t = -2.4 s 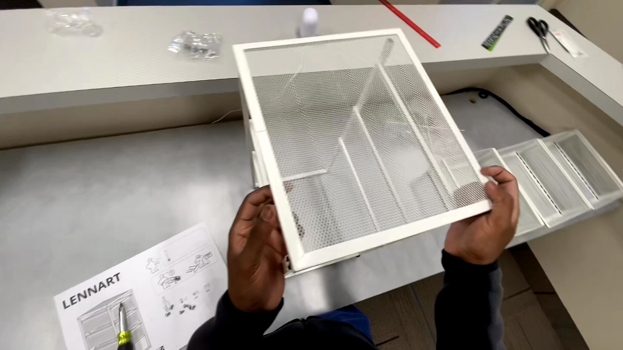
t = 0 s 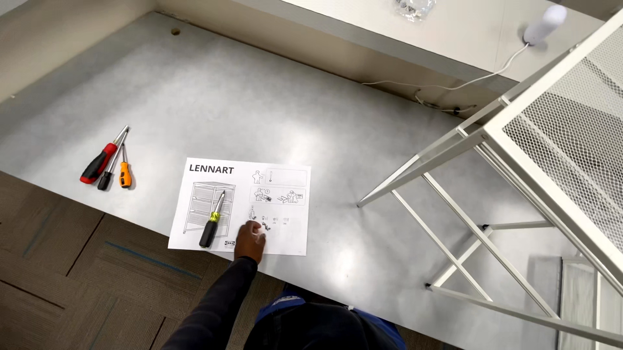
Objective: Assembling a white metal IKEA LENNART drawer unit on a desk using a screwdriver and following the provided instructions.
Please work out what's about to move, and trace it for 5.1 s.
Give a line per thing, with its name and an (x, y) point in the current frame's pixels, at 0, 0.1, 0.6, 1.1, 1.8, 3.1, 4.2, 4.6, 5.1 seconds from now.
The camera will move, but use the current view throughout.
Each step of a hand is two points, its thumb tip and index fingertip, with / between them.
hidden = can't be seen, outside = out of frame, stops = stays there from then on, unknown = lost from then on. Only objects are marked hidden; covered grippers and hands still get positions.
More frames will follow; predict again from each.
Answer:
black and yellow screwdriver: (214, 218) (214, 218) (214, 218) (214, 218) (214, 218) (354, 307) outside outside outside
left hand: (264, 233)/(260, 226) (259, 232)/(255, 224) (257, 233)/(255, 231) (280, 239)/(278, 240) (305, 251)/(300, 242) (355, 301)/(365, 305) outside outside/(309, 347) (309, 320)/(305, 321)

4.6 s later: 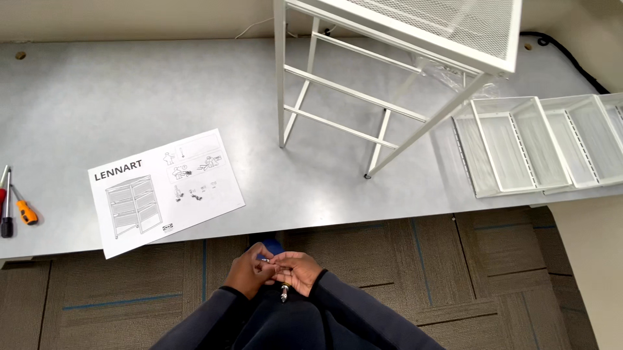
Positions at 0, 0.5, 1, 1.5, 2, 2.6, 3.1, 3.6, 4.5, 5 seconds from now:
black and yellow screwdriver: (285, 285) (282, 272) (270, 259) (263, 245) (282, 203) (308, 141) (308, 132) (303, 130) (280, 123) (288, 135)
small metal screw: (265, 260) hidden hidden hidden (279, 40) (278, 80) (281, 76) (275, 83) (260, 77) (276, 85)
left hand: (278, 268)/(271, 264) (268, 250)/(266, 253) (281, 232)/(279, 236) (258, 57)/(257, 68) (275, 31)/(277, 42) (270, 72)/(284, 79) (273, 67)/(286, 76) (268, 70)/(281, 82) (260, 75)/(253, 71) (272, 67)/(262, 62)
right hand: (274, 260)/(272, 261) (281, 257)/(273, 247) (272, 259)/(256, 260) (263, 243)/(259, 247) (280, 198)/(273, 194) (302, 150)/(307, 107) (303, 141)/(307, 97) (293, 133)/(295, 98) (266, 115)/(266, 82) (280, 124)/(275, 79)

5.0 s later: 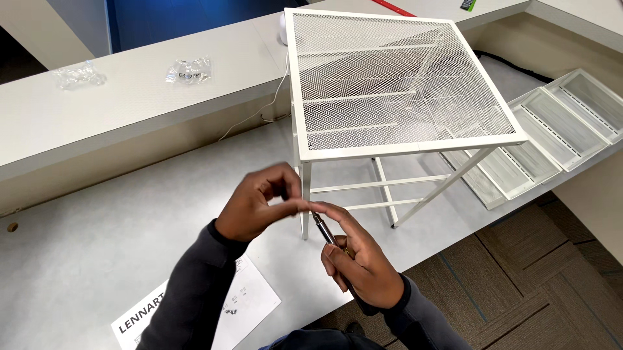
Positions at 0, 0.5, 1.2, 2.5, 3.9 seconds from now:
white metal drawer unit frame: (382, 181) (384, 182) (382, 181) (366, 176) (368, 175)
black and yellow screwdriver: (343, 255) (342, 250) (329, 229) (326, 211) (335, 218)
small metal screw: (312, 211) (320, 186) (312, 159) (309, 153) (319, 156)
left hand: (307, 199)/(295, 196) (305, 157)/(304, 141) (307, 153)/(310, 138) (303, 259)/(302, 218) (310, 146)/(314, 139)
right hand: (330, 246)/(309, 205) (330, 227)/(321, 182) (323, 208)/(317, 159) (317, 180)/(313, 161) (328, 181)/(324, 165)

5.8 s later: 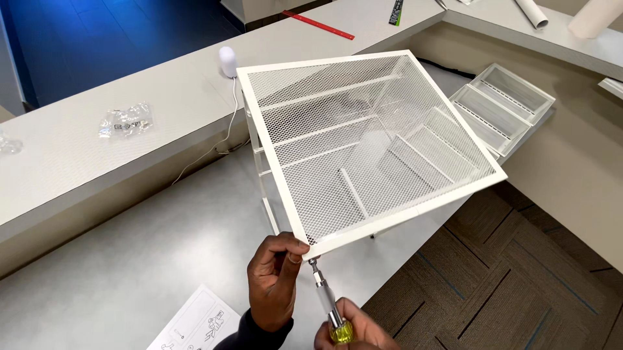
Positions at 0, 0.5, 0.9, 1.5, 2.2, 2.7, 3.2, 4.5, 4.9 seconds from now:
white mesh top panel: (355, 141) (353, 130) (358, 127) (372, 122) stops
white metal drawer unit frame: (336, 199) (335, 185) (339, 188) (346, 184) stops
black and yellow screwdriver: hidden (365, 308) (385, 281) (404, 279) (390, 271) (390, 272) (388, 270) (392, 275) (398, 273)
small metal screw: hidden (327, 244) (339, 234) (358, 224) (351, 217) (352, 213) (353, 211) (359, 213) (360, 213)
left hand: (297, 250)/(303, 251) (311, 237)/(317, 235) (322, 229)/(330, 225) (341, 222)/(347, 216) (336, 212)/(342, 206) (339, 211)/(343, 205) (338, 210)/(343, 203) (340, 212)/(350, 204) (340, 214)/(351, 203)

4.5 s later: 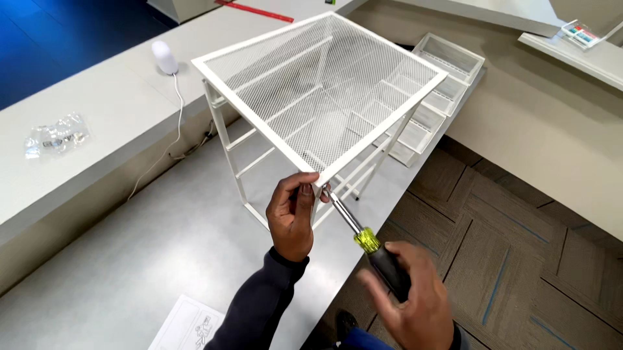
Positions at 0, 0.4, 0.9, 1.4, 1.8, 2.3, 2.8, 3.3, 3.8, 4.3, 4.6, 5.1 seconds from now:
white metal drawer unit frame: (310, 157) (312, 156) (314, 155) (312, 154) (312, 156) (313, 156) (314, 157) (313, 155) (314, 155) (320, 153) (323, 150) (309, 162)
black and yellow screwdriver: (367, 240) (373, 237) (371, 241) (366, 233) (368, 232) (361, 235) (363, 233) (359, 233) (360, 229) (363, 227) (365, 220) (378, 219)
small metal screw: (326, 188) (326, 187) (328, 188) (324, 184) (325, 187) (323, 188) (323, 188) (322, 185) (321, 184) (321, 184) (319, 181) (328, 174)
left hand: (307, 189)/(316, 178) (307, 190)/(316, 178) (308, 189)/(317, 175) (309, 188)/(314, 171) (311, 191)/(313, 174) (311, 190)/(312, 173) (310, 191)/(309, 174) (307, 189)/(307, 172) (307, 188)/(305, 170) (309, 186)/(307, 166) (311, 185)/(310, 164) (315, 199)/(301, 172)
right hand: (363, 278)/(386, 246) (370, 271)/(393, 236) (388, 253)/(366, 249) (379, 249)/(376, 233) (364, 266)/(380, 234) (383, 248)/(361, 237) (365, 262)/(368, 232) (378, 244)/(361, 231) (369, 258)/(370, 222) (377, 248)/(366, 227) (374, 247)/(374, 218) (391, 245)/(380, 202)

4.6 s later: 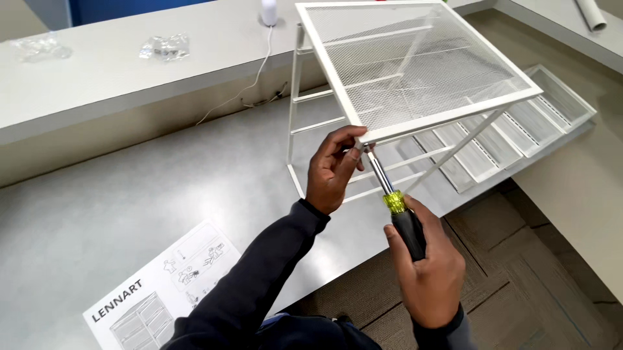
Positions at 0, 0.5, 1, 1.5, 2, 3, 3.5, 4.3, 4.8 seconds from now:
white metal drawer unit frame: (380, 136) (362, 146) stops
black and yellow screwdriver: (394, 202) (408, 206) (347, 278) (329, 288) (332, 298) (512, 254) (531, 235) (516, 210) (525, 197)
small metal screw: hidden hidden hidden hidden hidden (476, 212) (511, 194) (508, 158) (506, 166)
left hand: (357, 151)/(363, 133) (355, 167)/(352, 138) (199, 287)/(196, 280) (200, 270)/(193, 272) (192, 271)/(191, 275) (473, 211)/(466, 208) (508, 192)/(511, 193) (508, 154)/(513, 153) (513, 160)/(506, 147)
right hand: (393, 229)/(404, 204) (410, 232)/(416, 192) (358, 292)/(352, 266) (337, 296)/(332, 279) (341, 309)/(336, 289) (528, 270)/(511, 247) (539, 252)/(530, 226) (525, 211)/(495, 182) (522, 192)/(494, 162)

